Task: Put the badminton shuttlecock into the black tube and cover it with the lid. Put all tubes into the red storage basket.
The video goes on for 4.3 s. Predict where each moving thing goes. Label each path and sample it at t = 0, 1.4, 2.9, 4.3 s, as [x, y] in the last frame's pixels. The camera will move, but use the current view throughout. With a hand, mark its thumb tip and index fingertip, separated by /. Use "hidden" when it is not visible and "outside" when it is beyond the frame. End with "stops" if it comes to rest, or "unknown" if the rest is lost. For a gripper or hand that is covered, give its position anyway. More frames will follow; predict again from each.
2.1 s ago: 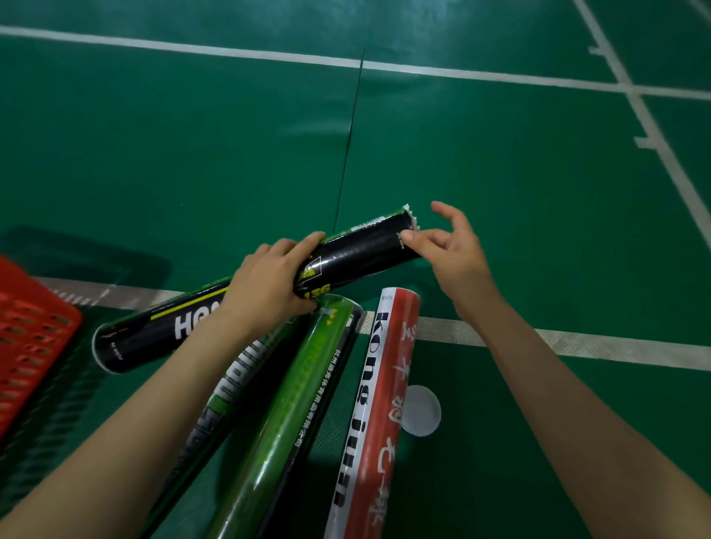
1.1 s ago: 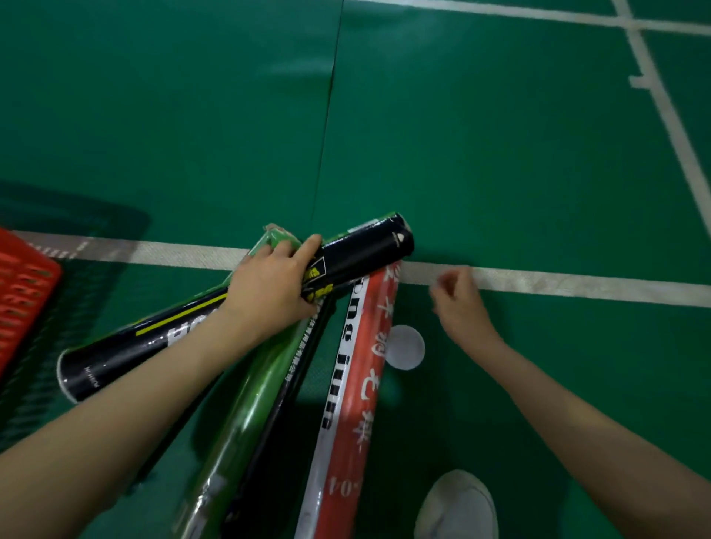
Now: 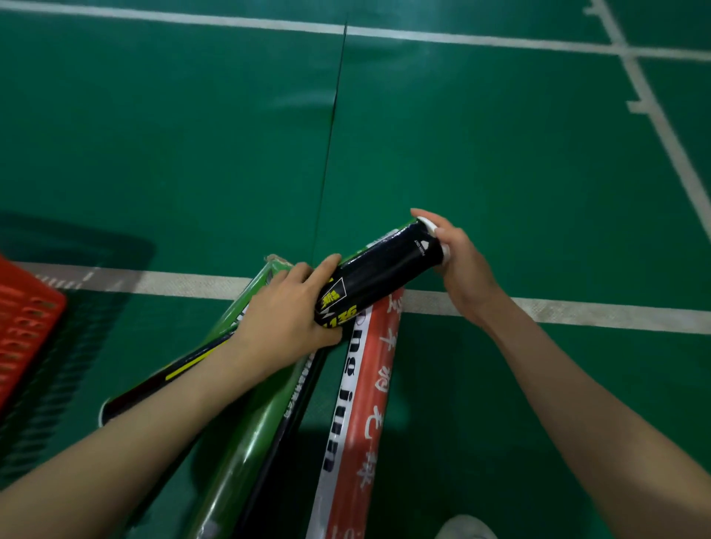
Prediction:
black Hangyu tube: [283, 320] [38, 326] outside outside
white round tube lid: [434, 233] [210, 148] hidden hidden
green tube with large white lettering: [206, 372] [206, 372] [145, 348] outside
left hand: [344, 326]/[340, 246] [191, 309]/[150, 212] [6, 453]/outside outside
right hand: [430, 233]/[403, 218] [214, 163]/[248, 183] [43, 358]/[170, 317] outside

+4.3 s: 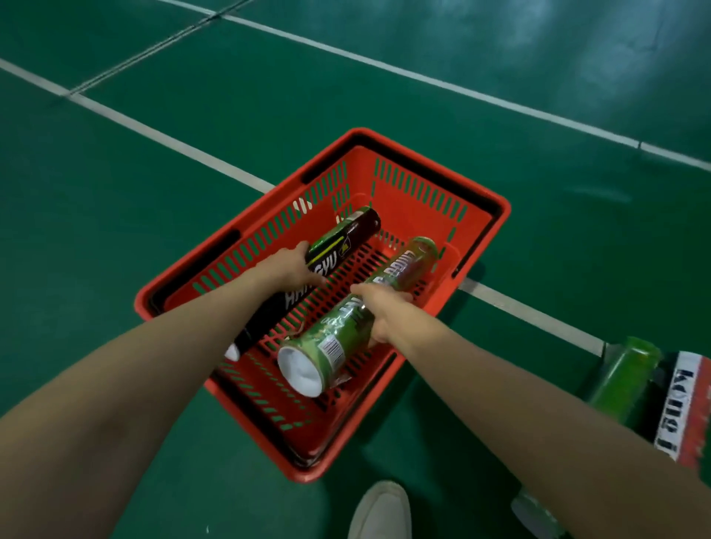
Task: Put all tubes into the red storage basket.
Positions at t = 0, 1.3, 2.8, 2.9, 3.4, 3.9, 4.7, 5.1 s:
green tube with large white lettering: [358, 317] [363, 334] stops
green tube with black stripe: [594, 428] [599, 442] [602, 294] [571, 272] [352, 248] [295, 290] [279, 314] [277, 301]
red, white and black Kong Jun tube: [678, 439] [678, 439] [688, 331] [667, 309] [451, 249] [400, 265] [354, 295] [345, 299]
left hand: [328, 278]/[305, 240] [601, 358]/[605, 324] [674, 363]/[603, 262] [656, 342]/[578, 239] [380, 284]/[342, 211] [303, 320]/[303, 249] [325, 288]/[325, 307] [330, 348]/[312, 303]
right hand: [348, 288]/[382, 300] outside/[706, 366] [667, 341]/outside [652, 323]/outside [426, 251]/[479, 216] [361, 264]/[428, 225] [335, 271]/[384, 257] [328, 300]/[358, 275]

